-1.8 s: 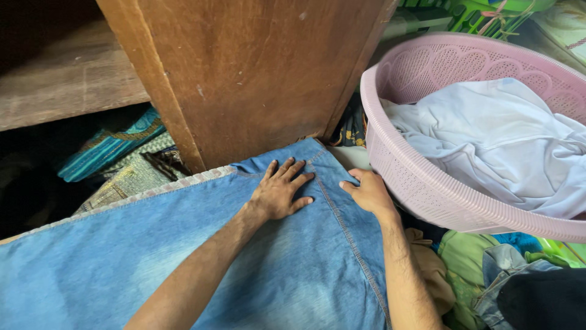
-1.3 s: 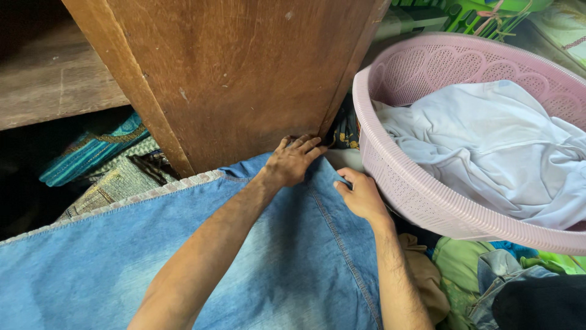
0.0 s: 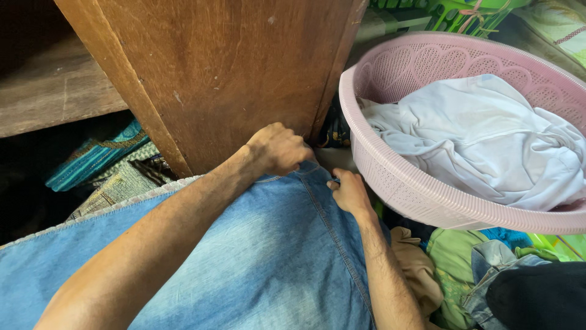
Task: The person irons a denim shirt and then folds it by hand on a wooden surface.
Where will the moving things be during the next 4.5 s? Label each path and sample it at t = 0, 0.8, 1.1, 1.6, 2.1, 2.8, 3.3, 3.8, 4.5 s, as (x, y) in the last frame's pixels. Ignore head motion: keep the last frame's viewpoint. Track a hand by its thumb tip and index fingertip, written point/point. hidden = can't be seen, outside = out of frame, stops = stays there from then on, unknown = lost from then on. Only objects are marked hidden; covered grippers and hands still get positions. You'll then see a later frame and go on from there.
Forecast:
blue denim shirt: (238, 264) (239, 278) (232, 280) (229, 281) (206, 288) (205, 305) outside (197, 323) (179, 329)
left hand: (296, 172)/(299, 164) (292, 216)/(293, 214) (292, 244)/(297, 238) (296, 243)/(291, 227) (242, 190)/(249, 183) (225, 259)/(217, 245) (162, 312)/(175, 274) outside (140, 300)/(128, 266)
right hand: (328, 182)/(332, 173) (335, 187)/(327, 178) (335, 182)/(332, 176) (340, 181)/(333, 172) (255, 220)/(258, 200) (281, 236)/(275, 227) (287, 245)/(276, 238) (295, 294)/(277, 292) (177, 290)/(164, 265)

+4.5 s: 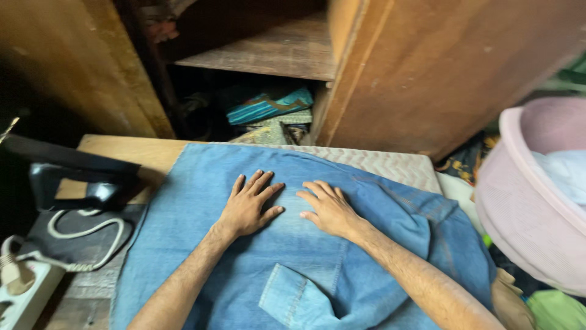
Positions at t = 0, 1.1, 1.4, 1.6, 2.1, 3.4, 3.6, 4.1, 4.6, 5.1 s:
blue denim shirt: (284, 249) (250, 234) (248, 243) (254, 248) (253, 253) (270, 254) (289, 258) (307, 265) (326, 258) (329, 260)
left hand: (281, 210)/(281, 183) (181, 179)/(176, 168) (183, 181)/(185, 159) (197, 197)/(198, 190) (170, 209)/(175, 202) (240, 215)/(242, 207) (276, 210)/(281, 200) (357, 237)/(338, 220) (397, 247)/(382, 233) (422, 282)/(406, 271)
right hand: (303, 218)/(300, 196) (235, 160)/(231, 152) (230, 182)/(222, 173) (231, 190)/(221, 184) (262, 197)/(247, 192) (300, 201)/(287, 173) (336, 202)/(336, 171) (413, 230)/(439, 209) (459, 227)/(470, 214) (467, 244)/(474, 234)

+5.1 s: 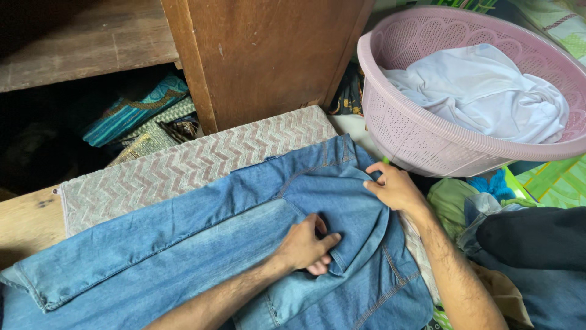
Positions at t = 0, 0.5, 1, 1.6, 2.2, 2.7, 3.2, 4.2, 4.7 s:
blue denim shirt: (252, 257) (249, 249) (252, 240) (258, 233) (252, 235) (237, 251) (214, 240) (217, 217) (221, 221)
left hand: (335, 238)/(322, 234) (290, 169)/(290, 154) (301, 184)/(294, 156) (313, 198)/(320, 175) (274, 173)/(276, 154) (192, 198)/(181, 200) (149, 174)/(136, 180) (211, 175)/(202, 165) (273, 197)/(287, 180)
right hand: (367, 183)/(370, 170) (340, 150)/(348, 154) (344, 136)/(349, 132) (343, 132)/(343, 125) (327, 142)/(322, 132) (320, 145)/(321, 139) (295, 124)/(295, 117) (309, 125)/(315, 109) (320, 149)/(324, 127)

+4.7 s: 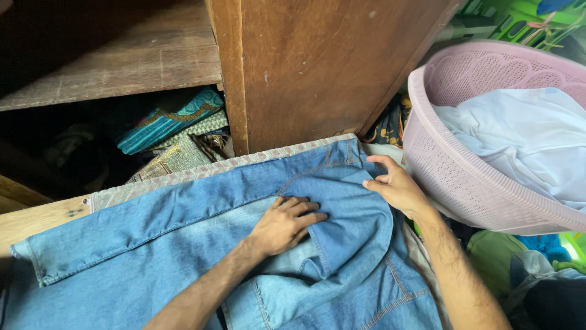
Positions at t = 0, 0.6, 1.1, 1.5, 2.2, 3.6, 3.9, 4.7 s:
blue denim shirt: (247, 252) (248, 247) (252, 237) (252, 237) (251, 239) (252, 238) (252, 239) (248, 233)
left hand: (306, 232)/(323, 216) (319, 211)/(318, 194) (320, 192)/(314, 162) (320, 198)/(318, 167) (360, 209)/(365, 200) (366, 225)/(367, 214) (338, 176)/(340, 154) (341, 211)/(343, 162)
right hand: (363, 185)/(368, 159) (357, 153)/(361, 156) (357, 145)/(358, 151) (352, 137)/(358, 146) (353, 137)/(360, 143) (358, 140)/(363, 144) (358, 140)/(362, 144) (344, 154)/(341, 141)

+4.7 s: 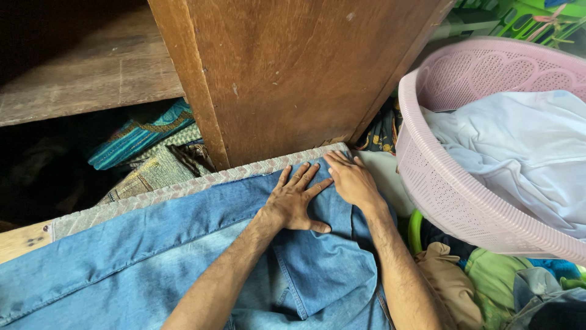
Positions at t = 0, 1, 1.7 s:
blue denim shirt: (229, 261) (241, 274) (243, 269)
left hand: (328, 234)/(329, 179) (320, 185)/(327, 174) (329, 203)/(335, 176)
right hand: (331, 169)/(328, 155) (349, 252)/(362, 222) (343, 231)/(371, 199)

